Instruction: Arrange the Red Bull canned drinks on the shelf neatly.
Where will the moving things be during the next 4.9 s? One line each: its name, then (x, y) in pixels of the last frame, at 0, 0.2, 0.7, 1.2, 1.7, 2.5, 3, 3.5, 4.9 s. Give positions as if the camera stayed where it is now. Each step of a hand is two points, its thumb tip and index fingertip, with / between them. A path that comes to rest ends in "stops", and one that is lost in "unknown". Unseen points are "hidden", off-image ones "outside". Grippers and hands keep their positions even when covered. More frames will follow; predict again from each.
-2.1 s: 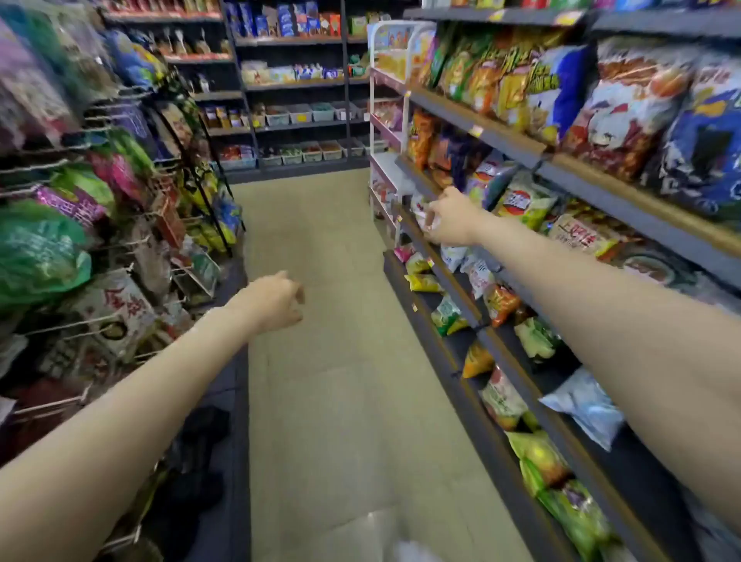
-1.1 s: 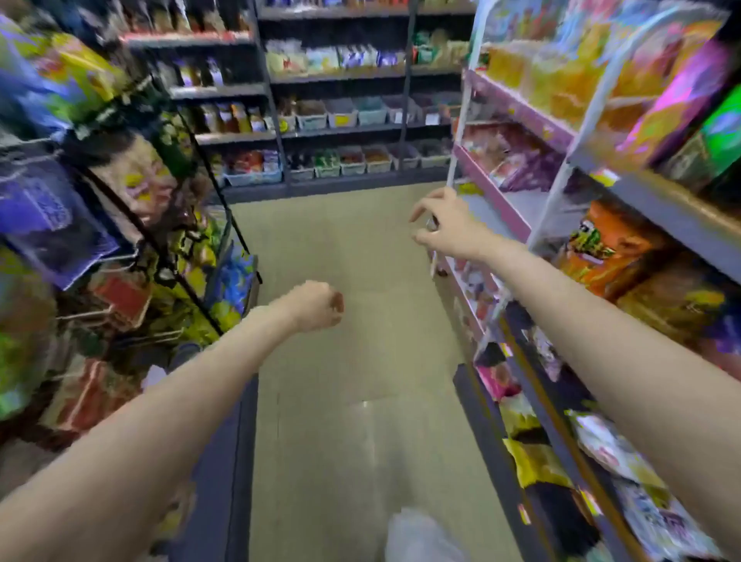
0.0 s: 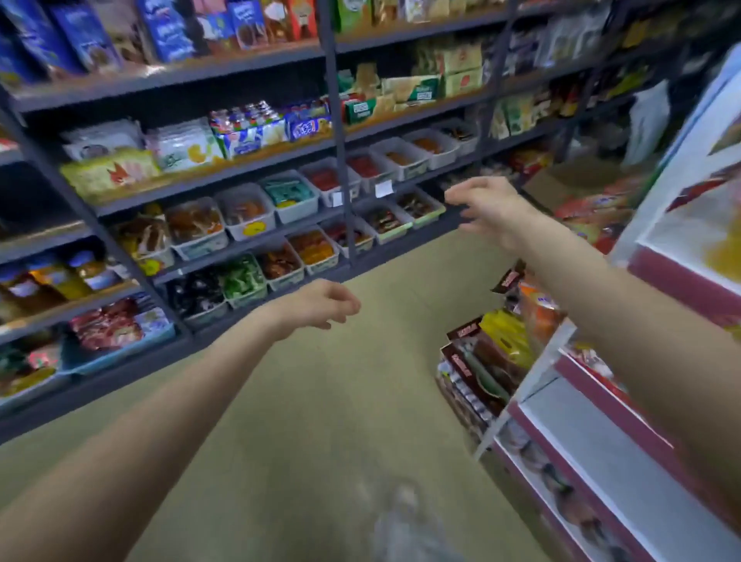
left hand: (358, 305)/(361, 307) (376, 207)/(381, 211) (408, 86)/(409, 90) (509, 12)/(510, 14) outside outside outside outside outside
right hand: (444, 195)/(440, 194) (433, 129)/(432, 130) (457, 43)/(455, 47) outside outside outside outside outside outside

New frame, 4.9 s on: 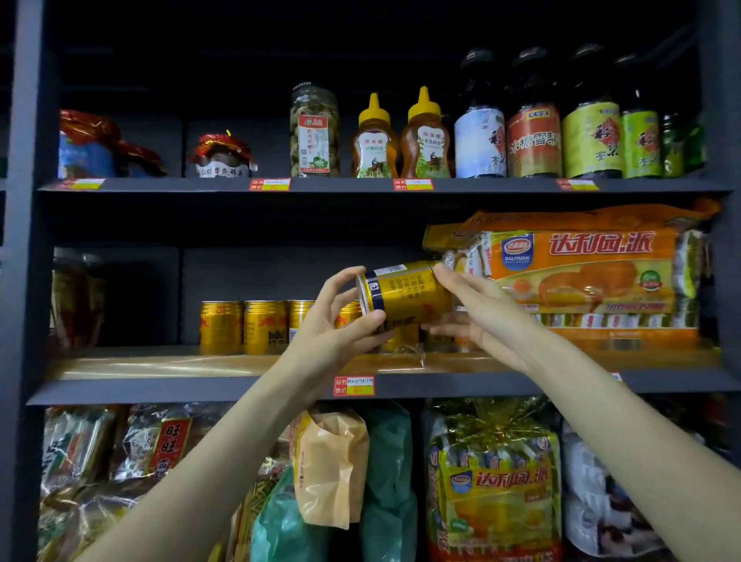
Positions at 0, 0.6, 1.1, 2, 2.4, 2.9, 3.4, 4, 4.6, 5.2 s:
gold Red Bull can: (405, 294) (408, 297) (437, 304) (203, 289) (162, 326) stops
gold Red Bull can: hidden hidden hidden hidden hidden (433, 319) (433, 319) (436, 316) (450, 295) (328, 285)
left hand: (383, 320)/(370, 272) (415, 319)/(379, 255) (382, 338)/(370, 284) (131, 363)/(135, 331) (98, 366)/(126, 343) (196, 350)/(204, 322) (388, 322)/(386, 297) (388, 323)/(383, 296) (388, 316)/(382, 287) (305, 305)/(297, 278)
right hand: (431, 271)/(420, 276) (430, 282)/(413, 281) (417, 316)/(455, 246) (189, 265)/(218, 258) (131, 315)/(172, 295) (290, 280)/(295, 280) (430, 325)/(426, 285) (421, 315)/(444, 303) (441, 267)/(466, 256) (345, 253)/(352, 261)

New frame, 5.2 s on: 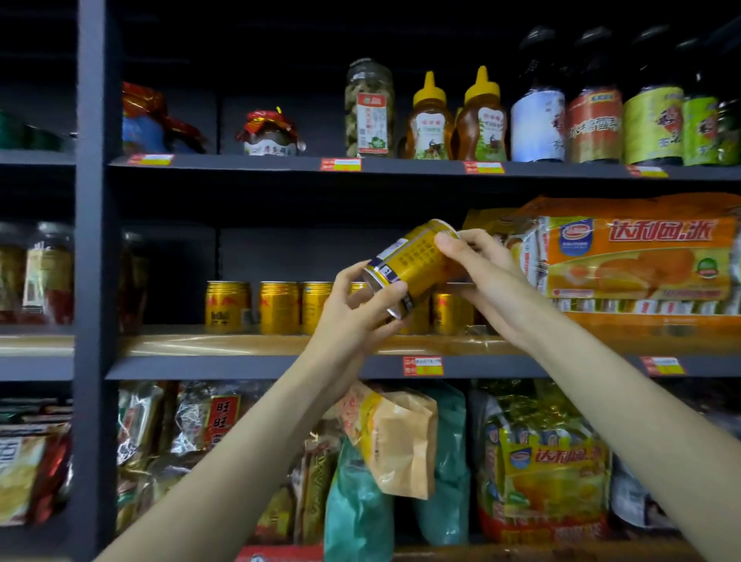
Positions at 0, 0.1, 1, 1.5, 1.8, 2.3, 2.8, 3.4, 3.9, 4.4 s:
gold Red Bull can: (415, 267) (392, 271) (373, 285) (393, 266) (393, 259) (385, 262) (375, 252) (394, 255) (386, 259) (271, 270)
left hand: (404, 286)/(382, 259) (386, 296)/(362, 248) (350, 286)/(342, 246) (398, 287)/(378, 233) (391, 283)/(376, 229) (379, 287)/(367, 239) (373, 276)/(357, 219) (375, 290)/(368, 250) (286, 288)/(293, 269) (201, 302)/(213, 268)
right hand: (436, 235)/(437, 244) (419, 239)/(417, 253) (384, 256)/(382, 269) (417, 261)/(399, 265) (417, 250)/(413, 237) (389, 248)/(408, 226) (402, 247)/(396, 249) (384, 277)/(413, 213) (404, 231)/(385, 236) (265, 251)/(273, 236)

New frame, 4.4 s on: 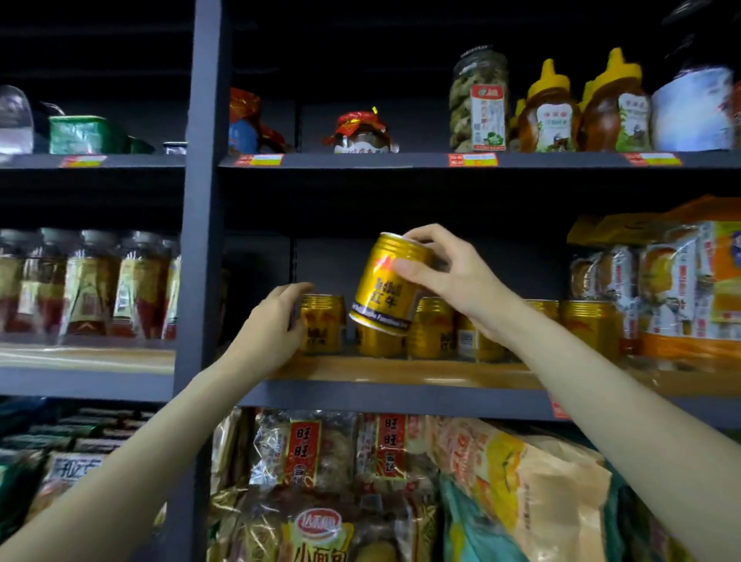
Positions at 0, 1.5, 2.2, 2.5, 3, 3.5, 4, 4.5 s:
gold Red Bull can: hidden hidden hidden hidden (588, 329) (606, 328) (635, 328) (617, 328)
left hand: (300, 318)/(311, 279) (333, 331)/(326, 292) (526, 298)/(512, 272) (604, 321)/(583, 289) (600, 322)/(566, 299) (594, 323)/(561, 300) (606, 320)/(572, 293) (622, 342)/(582, 292)
right hand: (391, 260)/(397, 243) (366, 322)/(365, 292) (599, 291)/(591, 280) (611, 326)/(583, 307) (596, 297)/(585, 299) (613, 302)/(591, 292) (652, 310)/(617, 268) (613, 330)/(601, 293)

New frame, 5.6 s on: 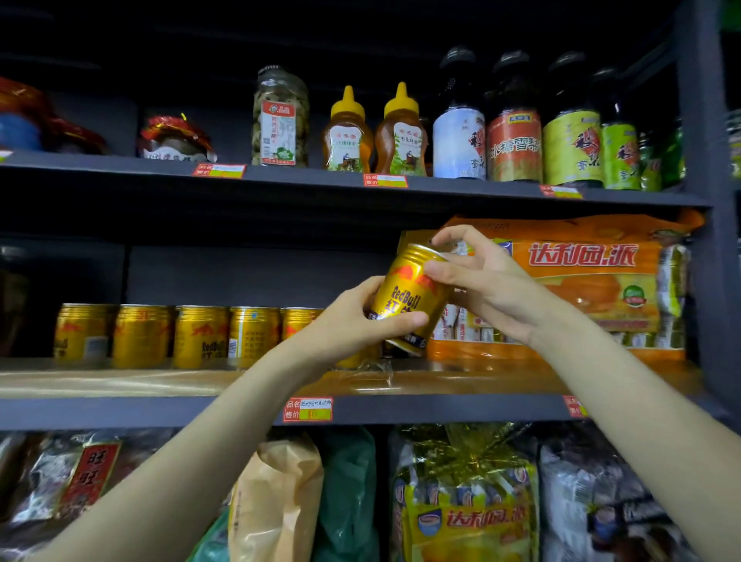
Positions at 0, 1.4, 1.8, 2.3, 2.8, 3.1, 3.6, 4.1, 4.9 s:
gold Red Bull can: (412, 297) (408, 291) (402, 289) (416, 296) (413, 290) (334, 298) (51, 310) (96, 336) (96, 335)
left hand: (429, 321)/(420, 288) (369, 289)/(372, 281) (406, 314)/(373, 233) (405, 326)/(393, 285) (355, 321)/(359, 279) (231, 319)/(240, 284) outside/(2, 368) (24, 356)/(41, 321) (307, 313)/(309, 280)
right hand: (427, 269)/(427, 246) (434, 301)/(435, 273) (434, 279)/(418, 289) (436, 299)/(443, 255) (399, 325)/(430, 246) (328, 273)/(344, 233) (15, 276)/(57, 270) (52, 312)/(108, 302) (405, 307)/(390, 295)

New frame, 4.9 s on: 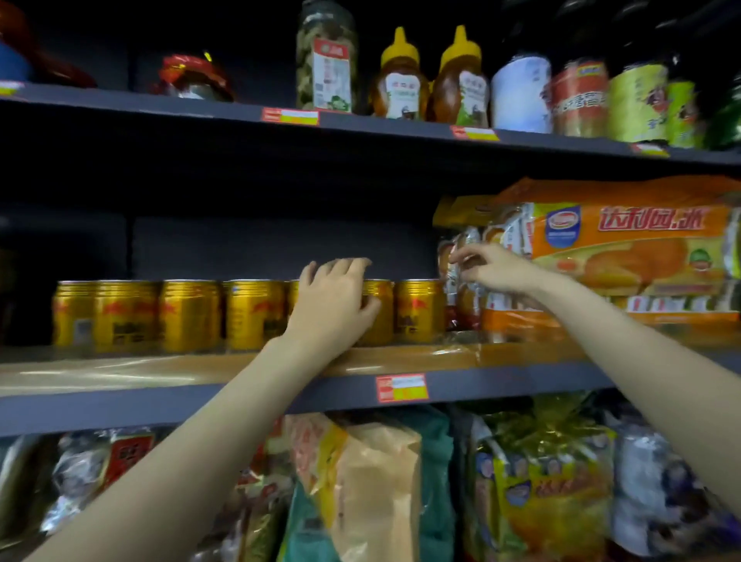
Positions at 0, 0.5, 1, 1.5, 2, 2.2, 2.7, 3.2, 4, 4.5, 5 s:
gold Red Bull can: hidden (429, 306) (444, 309) (452, 306) (487, 276) (476, 253) (323, 259) (299, 251) (325, 239) (332, 239) (304, 249)
left hand: (374, 286)/(369, 249) (427, 286)/(410, 268) (435, 289)/(408, 275) (424, 286)/(407, 270) (419, 285)/(404, 267) (436, 251)/(433, 241) (331, 306)/(273, 196) (288, 279)/(256, 193) (317, 257)/(292, 210) (287, 257)/(296, 222) (313, 289)/(257, 160)
right hand: (465, 277)/(446, 265) (444, 293)/(429, 283) (432, 288)/(431, 283) (444, 291)/(440, 266) (477, 248)/(474, 218) (486, 212)/(483, 193) (361, 224)/(341, 249) (347, 225)/(338, 242) (362, 216)/(353, 224) (355, 229)/(368, 206) (351, 245)/(327, 249)

